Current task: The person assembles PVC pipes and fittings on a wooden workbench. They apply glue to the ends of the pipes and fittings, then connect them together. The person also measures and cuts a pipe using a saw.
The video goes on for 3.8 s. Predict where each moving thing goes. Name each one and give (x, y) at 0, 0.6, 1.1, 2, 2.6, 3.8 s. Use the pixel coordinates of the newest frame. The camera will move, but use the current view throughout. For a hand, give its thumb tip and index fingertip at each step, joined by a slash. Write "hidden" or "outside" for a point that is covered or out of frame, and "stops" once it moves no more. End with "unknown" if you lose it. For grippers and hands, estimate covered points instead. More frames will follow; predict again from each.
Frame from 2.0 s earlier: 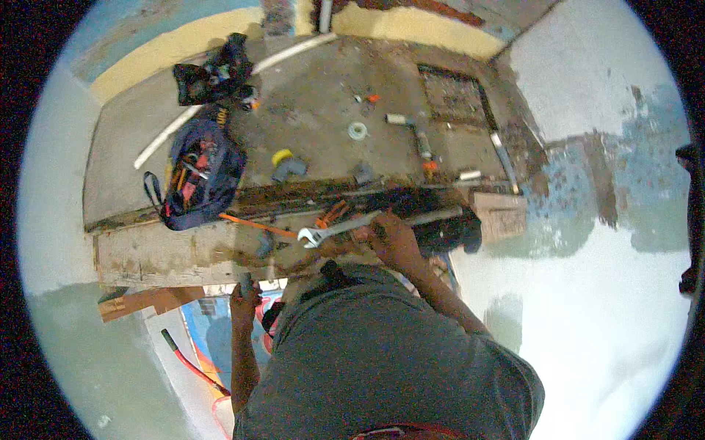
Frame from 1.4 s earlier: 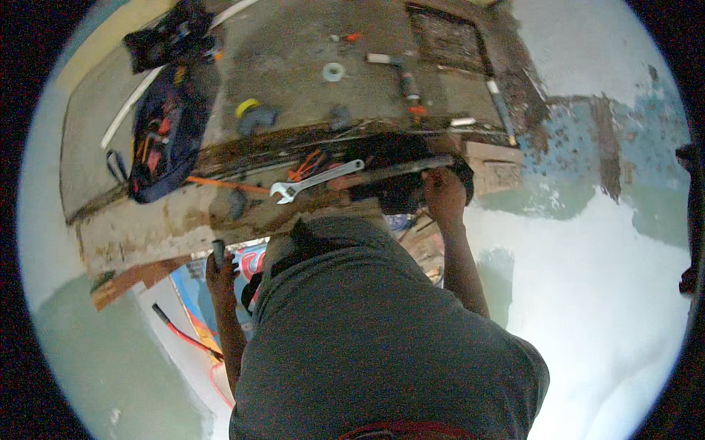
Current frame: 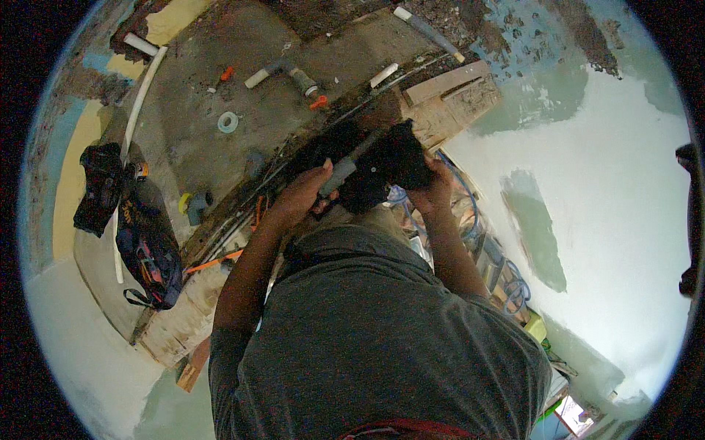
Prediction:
grey straight PVC coupling: (337, 177) (357, 159) (372, 153) (198, 241) (163, 225) hidden
black cloth: (391, 167) (379, 150) (360, 144) (337, 177) stops
small metal glue can: (136, 170) (136, 170) (136, 170) (136, 170) (148, 166) (181, 153)
black glue cap with applicator: (124, 183) (124, 183) (124, 183) (124, 183) (136, 172) (164, 159)
left hand: (334, 159)/(341, 182) (372, 166)/(358, 159) (369, 155)/(362, 155) (215, 221)/(216, 225) (171, 207)/(163, 210) (195, 151)/(181, 150)
right hand: (432, 159)/(410, 141) (379, 142)/(375, 150) (377, 165)/(381, 152) (191, 144)/(188, 133) (154, 176)/(148, 157) (187, 150)/(181, 138)

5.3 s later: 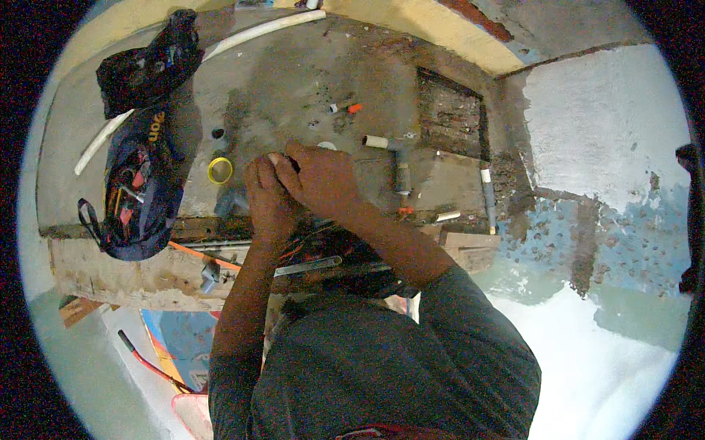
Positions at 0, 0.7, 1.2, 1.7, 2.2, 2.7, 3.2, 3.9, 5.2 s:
grey straight PVC coupling: (219, 141) (219, 141) (219, 141) (219, 141) (219, 141) (219, 138) (227, 127) (243, 135) (228, 130)
small metal glue can: (283, 170) (308, 197) (303, 179) (271, 145) stops
black glue cap with applicator: hidden (315, 195) (308, 180) (271, 143) (280, 135) (305, 133) (310, 108) (281, 117) (295, 122)
left hand: (298, 185)/(280, 158) (319, 218)/(312, 168) (320, 193)/(307, 148) (285, 155)/(265, 126) (284, 155)/(260, 129) (231, 147)/(209, 133) (240, 138)/(227, 118) (255, 151)/(248, 123) (229, 142)/(224, 117)
right hand: (279, 162)/(294, 160) (323, 206)/(318, 170) (310, 197)/(302, 160) (278, 153)/(265, 128) (286, 149)/(276, 127) (306, 142)/(304, 122) (310, 122)/(311, 99) (297, 128)/(277, 104) (297, 131)/(291, 110)

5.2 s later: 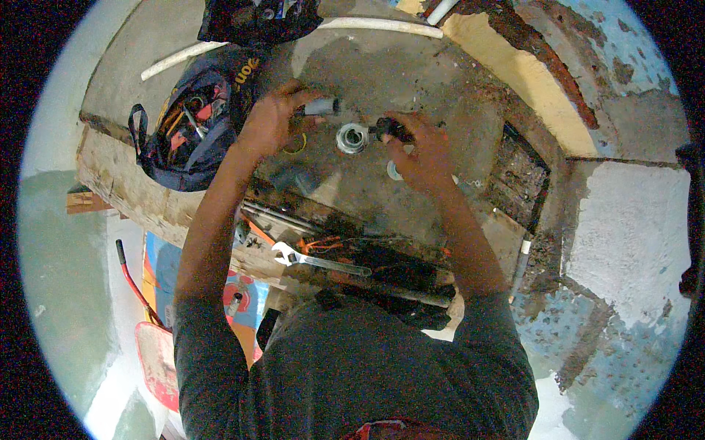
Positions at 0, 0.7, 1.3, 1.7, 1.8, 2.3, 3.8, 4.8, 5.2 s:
black glue cap with applicator: (390, 130) (354, 137) (354, 137) (354, 137) (354, 137) (353, 137) (379, 138) (368, 148) (366, 158)
PVC elbow assembly with orange-handled tap: (460, 187) (460, 187) (462, 190) (424, 218) (401, 216) (344, 225) (361, 196) (357, 206) (363, 210)
left hand: (315, 119)/(320, 93) (307, 118)/(311, 94) (355, 179)/(355, 167) (407, 232)/(409, 206) (403, 238)/(400, 209) (348, 244)/(337, 234) (361, 212)/(353, 217) (355, 222)/(351, 232) (358, 234)/(361, 244)
right hand: (388, 139)/(389, 116) (377, 153)/(373, 126) (453, 187)/(455, 169) (424, 210)/(420, 184) (400, 208)/(400, 181) (350, 148)/(360, 121) (374, 144)/(369, 129) (371, 149)/(360, 137) (363, 155)/(348, 148)

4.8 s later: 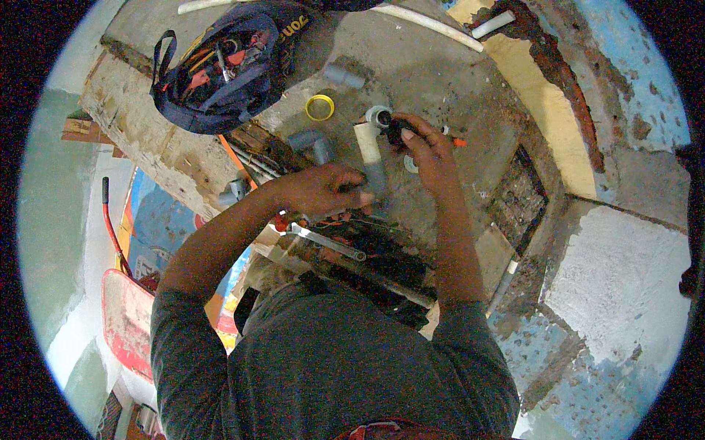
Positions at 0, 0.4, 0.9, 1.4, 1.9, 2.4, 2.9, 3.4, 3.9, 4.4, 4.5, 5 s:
grey straight PVC coupling: (344, 76) (344, 76) (344, 76) (344, 76) (344, 76) (344, 76) (344, 76) (344, 76) (344, 76) (350, 75) (359, 79) (370, 141)
black glue cap with applicator: (398, 132) (391, 142) (404, 139) (388, 139) (403, 129) (413, 131) (386, 119) stops
PVC elbow assembly with orange-handled tap: (377, 185) (386, 188) (372, 182) (365, 180) (373, 185) (373, 184) (364, 185) (369, 177) (429, 187) (471, 194) (478, 193) (501, 186)
left hand: (372, 200)/(361, 211) (376, 212)/(372, 224) (368, 197)/(352, 201) (361, 197)/(349, 190) (366, 211)/(356, 214) (363, 209)/(357, 221) (357, 208)/(357, 222) (364, 200)/(371, 195) (395, 202)/(397, 162) (341, 88)/(352, 64) (350, 89)/(359, 68) (352, 144)/(367, 125)
right hand: (402, 133)/(392, 120) (391, 137)/(374, 128) (397, 154)/(410, 122) (371, 154)/(389, 123) (400, 135)/(400, 120) (419, 132)/(412, 118) (387, 130)/(390, 106) (395, 137)/(404, 117) (431, 201)/(431, 196) (479, 202)/(470, 186) (487, 201)/(478, 183) (515, 199)/(497, 164)

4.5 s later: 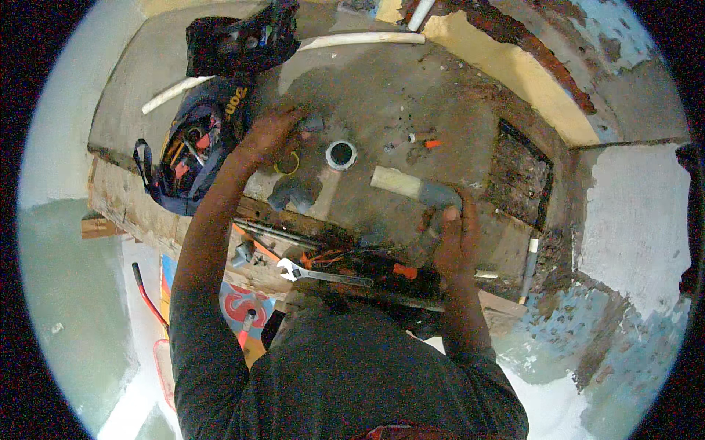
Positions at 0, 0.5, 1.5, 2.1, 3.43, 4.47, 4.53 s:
grey straight PVC coupling: (310, 124) (315, 191) (312, 242) (314, 278) (331, 254) (347, 236) (348, 232)
PVC elbow assembly with orange-handled tap: (444, 197) (444, 196) (429, 224) (408, 267) (392, 258) (421, 250) (421, 255)
left hand: (304, 137)/(306, 114) (298, 201)/(311, 176) (311, 236)/(325, 232) (322, 302)/(319, 270) (330, 273)/(324, 240) (357, 259)/(345, 234) (359, 254)/(346, 227)
right hand: (452, 204)/(444, 186) (456, 204)/(440, 167) (421, 239)/(417, 190) (401, 285)/(401, 248) (377, 242)/(377, 248) (422, 226)/(401, 239) (435, 235)/(408, 246)

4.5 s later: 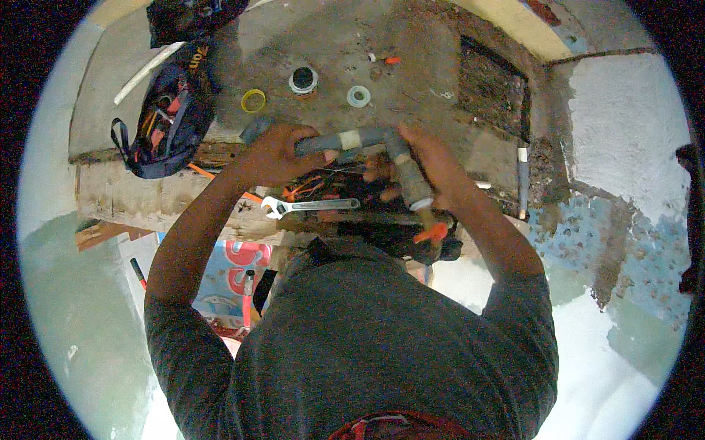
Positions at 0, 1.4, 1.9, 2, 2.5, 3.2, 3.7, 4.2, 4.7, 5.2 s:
grey straight PVC coupling: (318, 144) (470, 209) (444, 158) (442, 137) (418, 104) (433, 112) (419, 102) stops
PVC elbow assembly with orange-handled tap: (391, 140) (502, 229) (484, 195) (489, 172) (466, 118) (469, 124) (458, 116) stops
short grey pipe with white ends: (523, 180) (523, 180) (523, 180) (523, 180) (523, 180) (523, 180) (523, 180) (523, 180) (531, 180) (256, 103)
left hand: (330, 158)/(316, 141) (443, 257)/(465, 189) (321, 213)/(319, 199) (294, 197)/(287, 197) (248, 213)/(243, 212) (172, 119)/(167, 114) (149, 59)/(135, 34) (131, 81)/(115, 73) (130, 137)/(114, 139) (137, 126)/(134, 123)
right hand: (403, 121)/(379, 141) (506, 229)/(486, 214) (471, 197)/(480, 185) (473, 169)/(482, 160) (453, 123)/(461, 118) (451, 125)/(459, 110) (432, 166)/(449, 155) (512, 189)/(523, 183) (531, 199)/(540, 191) (331, 138)/(320, 140)

